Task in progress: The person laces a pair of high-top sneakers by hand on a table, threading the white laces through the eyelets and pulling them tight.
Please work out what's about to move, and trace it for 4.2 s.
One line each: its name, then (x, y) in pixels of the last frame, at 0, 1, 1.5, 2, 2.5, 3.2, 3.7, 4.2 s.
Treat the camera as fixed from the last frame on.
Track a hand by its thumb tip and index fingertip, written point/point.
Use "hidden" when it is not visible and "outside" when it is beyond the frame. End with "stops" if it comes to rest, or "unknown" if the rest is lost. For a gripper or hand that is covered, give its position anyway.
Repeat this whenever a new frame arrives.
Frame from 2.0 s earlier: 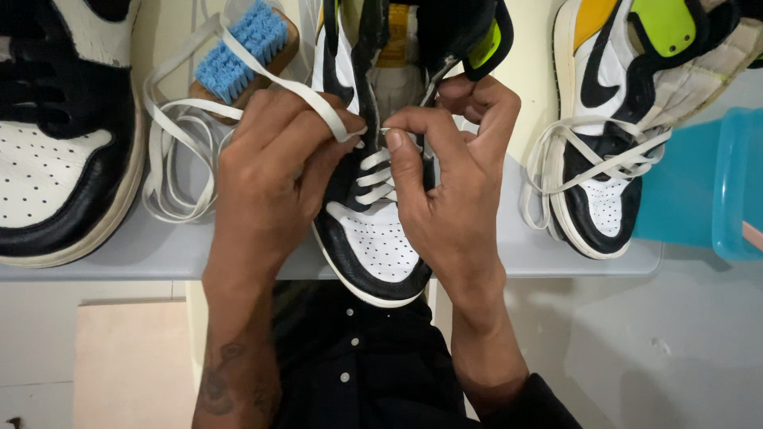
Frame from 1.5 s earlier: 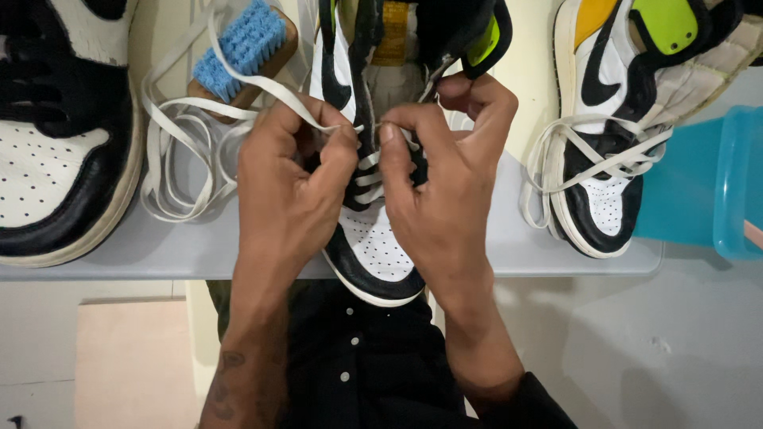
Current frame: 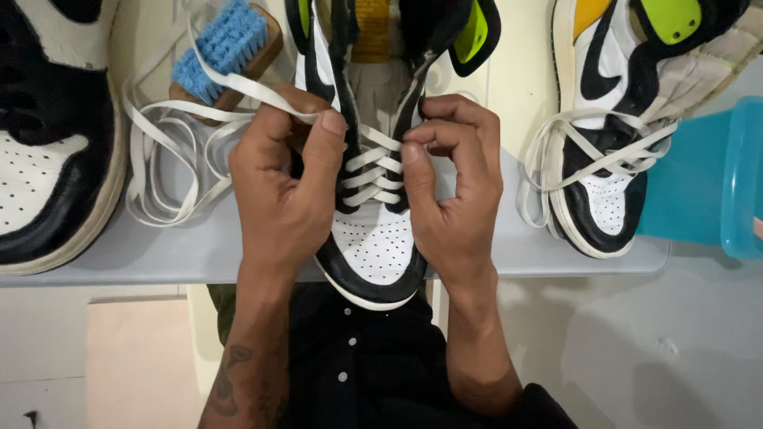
white flat shoelace: (370, 155) (372, 156) (368, 158) (374, 157) (381, 156) (378, 150) (373, 150) (355, 179)
left hand: (330, 114)/(329, 128) (335, 142)/(313, 132) (320, 137)/(304, 165) (365, 135)/(316, 111) (362, 128)/(308, 152) (362, 139)/(326, 130) (359, 140)/(327, 144) (344, 196)/(334, 208)
right hand: (416, 144)/(410, 137) (426, 136)/(425, 109) (411, 137)/(420, 115) (395, 144)/(422, 114) (407, 134)/(428, 115) (390, 151)/(430, 117) (392, 151)/(427, 119) (339, 197)/(346, 141)

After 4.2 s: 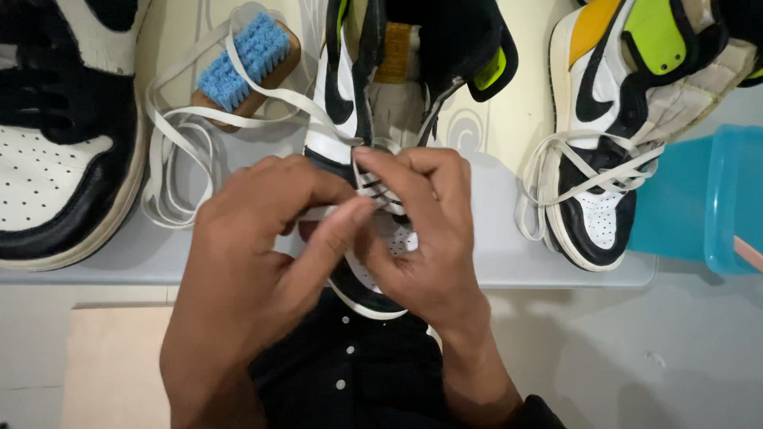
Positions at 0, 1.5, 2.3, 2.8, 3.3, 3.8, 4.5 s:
black, white and lime high-top sneaker: (386, 155) (391, 132) (391, 132) (391, 132) (391, 132) (391, 132) (397, 131)
white flat shoelace: (372, 188) (379, 187) (386, 185) (392, 186) (389, 184) (386, 192) (408, 163)
left hand: (363, 204)/(352, 215) (346, 198)/(350, 193) (350, 201)/(350, 192) (381, 210)/(380, 210) (347, 200)/(338, 207) (299, 187)/(288, 211) (392, 139)/(399, 126)
right hand: (354, 205)/(363, 153) (488, 181)/(486, 178) (513, 179)/(505, 180) (400, 223)/(402, 181) (516, 188)/(503, 196) (441, 210)/(425, 213) (431, 138)/(440, 127)

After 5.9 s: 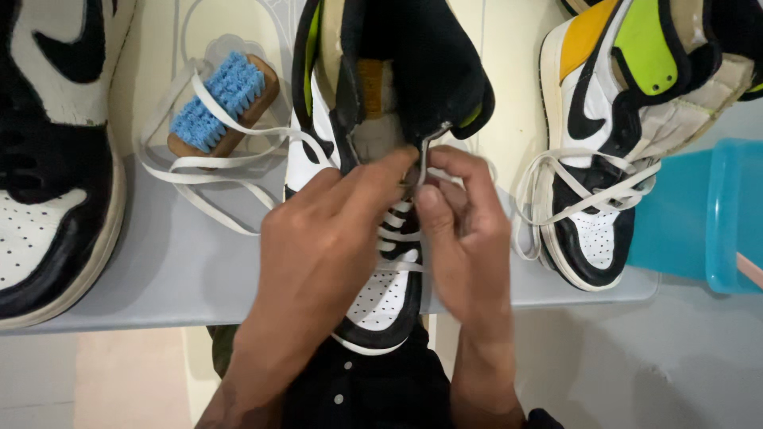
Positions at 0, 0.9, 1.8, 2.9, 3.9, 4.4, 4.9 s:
black, white and lime high-top sneaker: (379, 167) (378, 182) (376, 191) stops
white flat shoelace: (398, 212) (399, 229) (385, 221) (384, 226) (386, 209) (385, 216) (386, 216)
left hand: (363, 183)/(403, 157) (364, 207)/(413, 151) (325, 199)/(379, 187) (328, 217)/(372, 213) (330, 219)/(358, 225) (328, 214)/(359, 223) (337, 216)/(356, 221)
right hand: (423, 189)/(429, 158) (429, 198)/(419, 182) (470, 190)/(460, 186) (415, 201)/(422, 168) (512, 167)/(509, 168) (425, 191)/(424, 192) (415, 201)/(424, 168)

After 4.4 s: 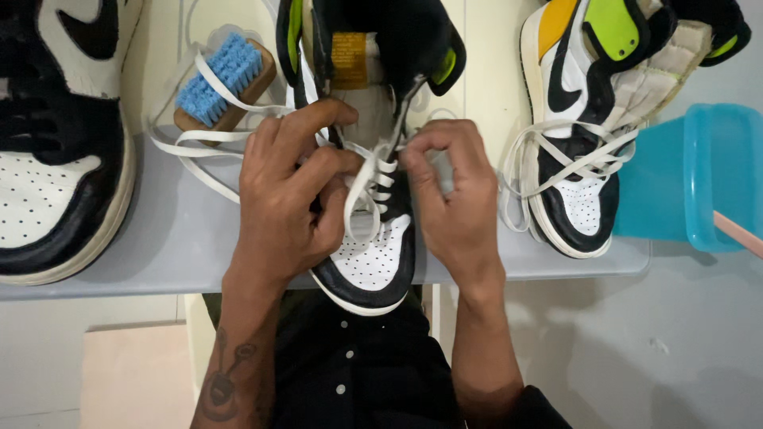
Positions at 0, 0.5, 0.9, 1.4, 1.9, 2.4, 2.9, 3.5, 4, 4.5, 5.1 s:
black, white and lime high-top sneaker: (364, 147) (365, 147) (363, 148) (366, 143) (363, 145) (345, 178) (348, 184) (356, 180) stops
white flat shoelace: (374, 173) (375, 170) (376, 169) (370, 170) (370, 170) (370, 170) (360, 214) (378, 201) stops
left hand: (322, 169)/(350, 174) (330, 171)/(347, 173) (321, 168)/(350, 163) (310, 150)/(344, 130) (322, 129)/(312, 136) (309, 164)/(295, 184) (339, 193)/(345, 179) (363, 208)/(357, 191) (358, 200)/(361, 185) (352, 193)/(364, 189) (366, 195)/(362, 192)
right hand: (410, 148)/(411, 152) (401, 156)/(408, 126) (467, 130)/(468, 133) (422, 144)/(426, 109) (407, 131)/(411, 100) (385, 176)/(394, 144) (397, 182)/(390, 209) (401, 183)/(400, 189) (413, 173)/(399, 200) (398, 175)/(396, 209) (395, 193)/(401, 199)

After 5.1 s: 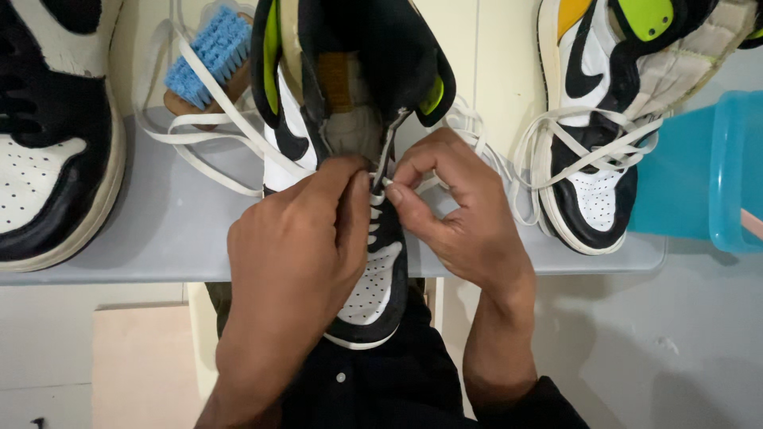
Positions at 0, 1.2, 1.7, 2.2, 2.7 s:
left hand: (361, 186)/(358, 183) (354, 188)/(355, 182) (354, 169)/(371, 159) (364, 187)/(368, 174) (361, 183)/(367, 185)
right hand: (391, 185)/(398, 191) (389, 180)/(395, 182) (399, 176)/(396, 177) stops

